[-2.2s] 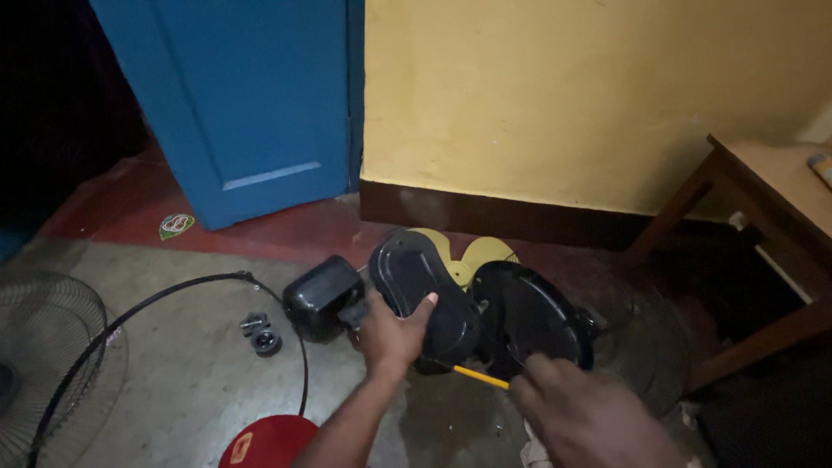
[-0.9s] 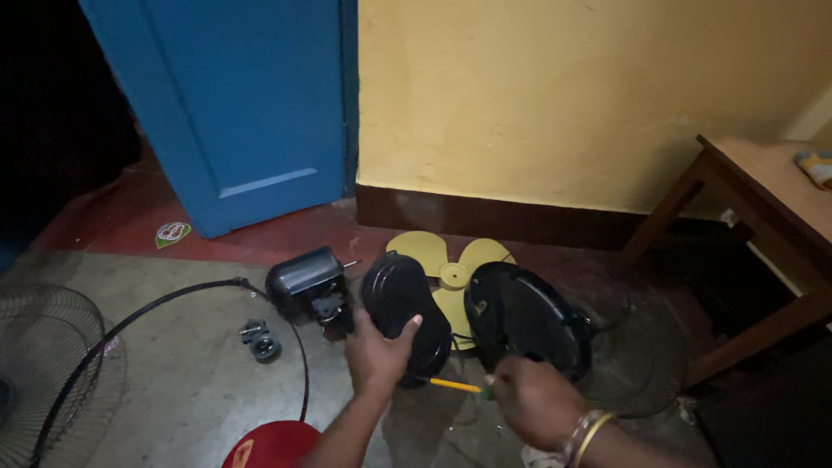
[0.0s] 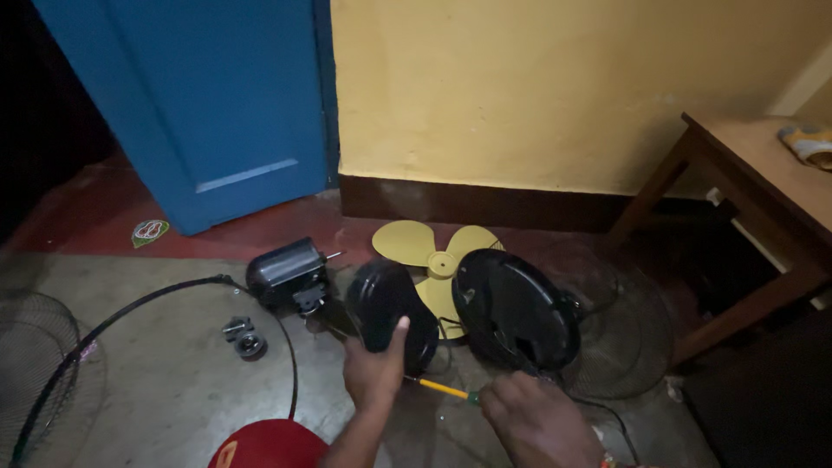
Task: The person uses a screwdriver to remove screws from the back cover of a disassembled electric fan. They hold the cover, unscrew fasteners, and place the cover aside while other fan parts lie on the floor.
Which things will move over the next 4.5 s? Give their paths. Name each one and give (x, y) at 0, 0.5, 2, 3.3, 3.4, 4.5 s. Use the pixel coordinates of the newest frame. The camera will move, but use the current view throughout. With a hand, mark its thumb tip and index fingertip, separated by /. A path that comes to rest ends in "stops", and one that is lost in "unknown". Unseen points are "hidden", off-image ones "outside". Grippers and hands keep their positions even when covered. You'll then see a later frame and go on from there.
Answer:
black fan body with motor and base: (377, 309) (377, 319) (356, 290) (352, 301) (353, 303) (345, 300)
yellow and green screwdriver: (460, 394) (460, 415) (446, 349) (428, 380) (422, 394) (420, 385)
left hand: (405, 321)/(363, 333) (404, 336)/(362, 344) (379, 324)/(343, 321) (370, 331)/(341, 325) (372, 331)/(341, 321) (365, 331)/(334, 322)
right hand: (495, 417)/(492, 396) (484, 441)/(484, 429) (472, 366)/(468, 348) (450, 395)/(450, 387) (442, 400)/(438, 400) (440, 397)/(444, 398)

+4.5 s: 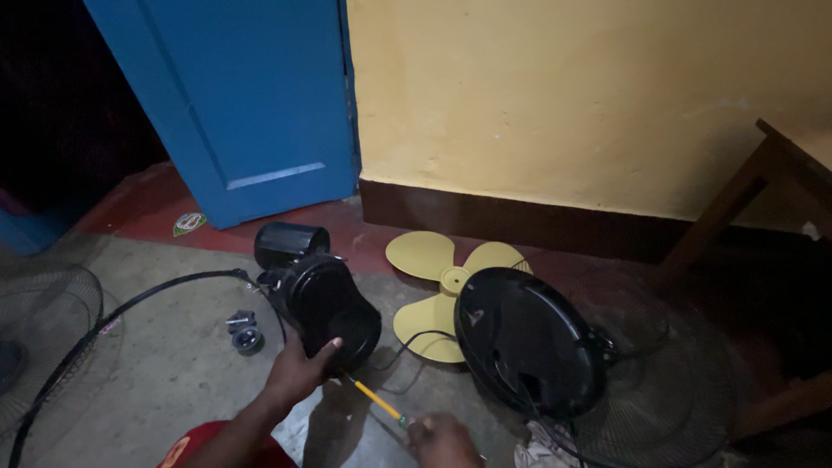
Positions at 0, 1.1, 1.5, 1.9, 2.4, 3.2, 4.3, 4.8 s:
black fan body with motor and base: (324, 307) (325, 306) (329, 311) (325, 302) (300, 293) (282, 290) (279, 295) (275, 294)
yellow and green screwdriver: (393, 412) (397, 396) (386, 415) (426, 405) (460, 400) (448, 417) (398, 289) (347, 310)
left hand: (337, 342)/(313, 329) (340, 345)/(315, 325) (340, 350)/(314, 331) (335, 338)/(307, 320) (299, 316)/(297, 314) (268, 312)/(269, 307) (263, 316)/(274, 306) (265, 316)/(276, 309)
right hand: (412, 429)/(419, 431) (412, 422)/(418, 408) (401, 439)/(413, 436) (448, 421)/(441, 414) (448, 422)/(465, 427) (430, 449)/(439, 449) (353, 323)/(363, 324) (325, 323)/(330, 315)

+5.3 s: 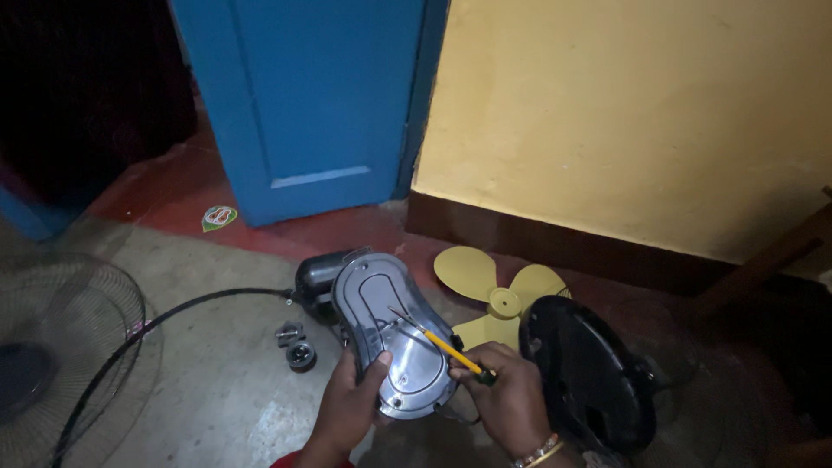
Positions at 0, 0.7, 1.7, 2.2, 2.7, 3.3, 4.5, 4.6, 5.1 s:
black fan body with motor and base: (387, 330) (390, 330) (401, 316) stops
yellow and green screwdriver: (458, 356) (485, 337) (542, 333) (545, 354) (535, 357) (527, 357) (531, 364) (526, 369) (535, 361)
left hand: (386, 356)/(385, 344) (383, 357)/(382, 352) (396, 337)/(391, 338) stops
right hand: (453, 378)/(457, 361) (473, 371)/(480, 356) (564, 360)/(528, 340) (534, 353)/(533, 351) (529, 354)/(527, 351) (518, 354)/(517, 360) (520, 356)/(519, 359) (517, 359)/(514, 360) (518, 357)/(514, 364)

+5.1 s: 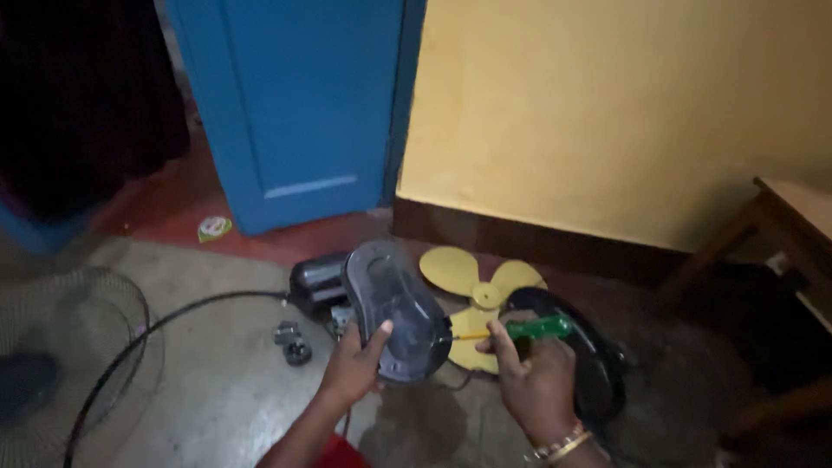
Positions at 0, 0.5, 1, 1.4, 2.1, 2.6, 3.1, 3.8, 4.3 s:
black fan body with motor and base: (393, 309) (385, 307) (382, 309) (378, 305) (368, 316) (382, 314) (386, 303) (373, 290) (379, 302)
yellow and green screwdriver: (503, 331) (558, 335) (468, 376) (456, 351) (449, 329) (448, 299) (468, 286) (437, 273) (454, 309)
left hand: (387, 325)/(381, 324) (382, 322)/(376, 325) (373, 320)/(374, 330) (389, 339)/(378, 328) (392, 373)/(367, 313) (366, 366)/(416, 277) (380, 356)/(415, 271) (361, 342)/(401, 253) (415, 301)/(418, 268)
right hand: (489, 329)/(486, 336) (560, 317)/(547, 331) (444, 344)/(446, 353) (426, 345)/(438, 354) (422, 339)/(430, 341) (427, 309)/(427, 313) (444, 296)/(457, 303) (413, 287)/(421, 298) (422, 314)/(437, 325)

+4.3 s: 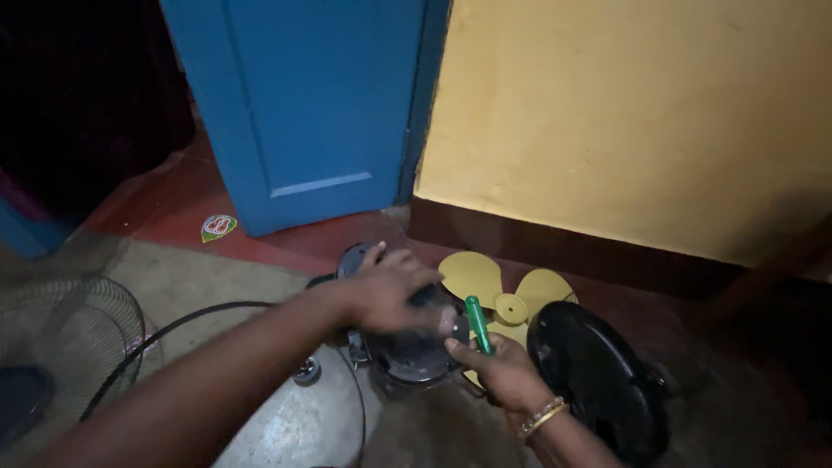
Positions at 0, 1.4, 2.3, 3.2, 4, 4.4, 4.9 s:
black fan body with motor and base: (397, 328) (389, 357) (401, 358) (410, 368) stops
yellow and green screwdriver: (482, 337) (555, 334) (553, 383) (547, 382) (542, 379) (541, 394) (536, 376)
left hand: (439, 331)/(441, 287) (457, 316)/(425, 323) (464, 311)/(434, 315) (476, 321)/(442, 321) (470, 331)/(441, 326) (470, 325)/(438, 325) (476, 326)/(442, 325)
right hand: (446, 342)/(462, 355) (537, 344)/(532, 346) (540, 370)/(541, 379) (531, 368)/(541, 382) (514, 373)/(524, 374) (518, 396)/(514, 382) (518, 382)/(512, 370)

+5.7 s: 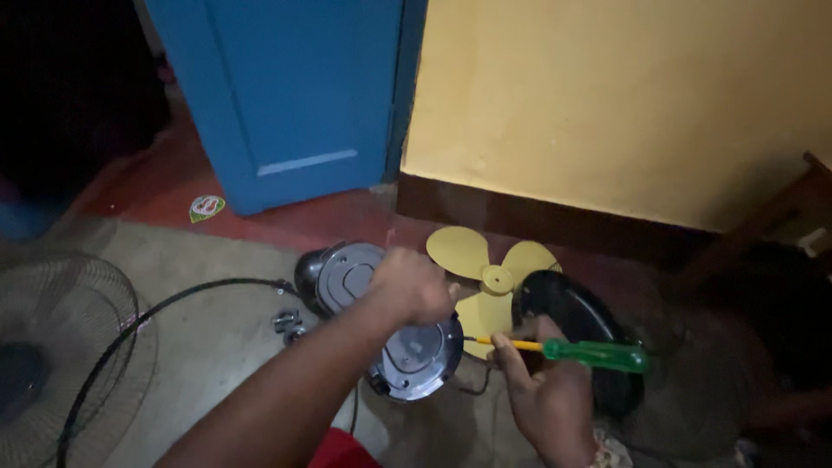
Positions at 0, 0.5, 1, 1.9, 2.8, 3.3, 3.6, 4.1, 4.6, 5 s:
black fan body with motor and base: (397, 334) (401, 343) (401, 343) (402, 344) (406, 336) (418, 350) (402, 347) (425, 338) (399, 317) (396, 319)
yellow and green screwdriver: (541, 347) (500, 426) (528, 368) (578, 333) (455, 404) (476, 410) (476, 410) hidden hidden hidden
left hand: (458, 292)/(425, 294) (459, 296)/(428, 297) (460, 300)/(429, 307) (461, 301)/(431, 303) (485, 311)/(432, 287) (498, 318)/(457, 305) (491, 303)/(466, 273) (445, 338)/(410, 295) (490, 398)/(488, 350) (484, 363)/(459, 320)
right hand: (496, 343)/(508, 349) (475, 402)/(489, 402) (489, 360)/(494, 365) (544, 332)/(532, 337) (471, 416)/(465, 397) (491, 341)/(491, 325) (476, 343)/(461, 332) (495, 349)/(477, 336) (455, 360)/(440, 354) (472, 375)/(453, 370)

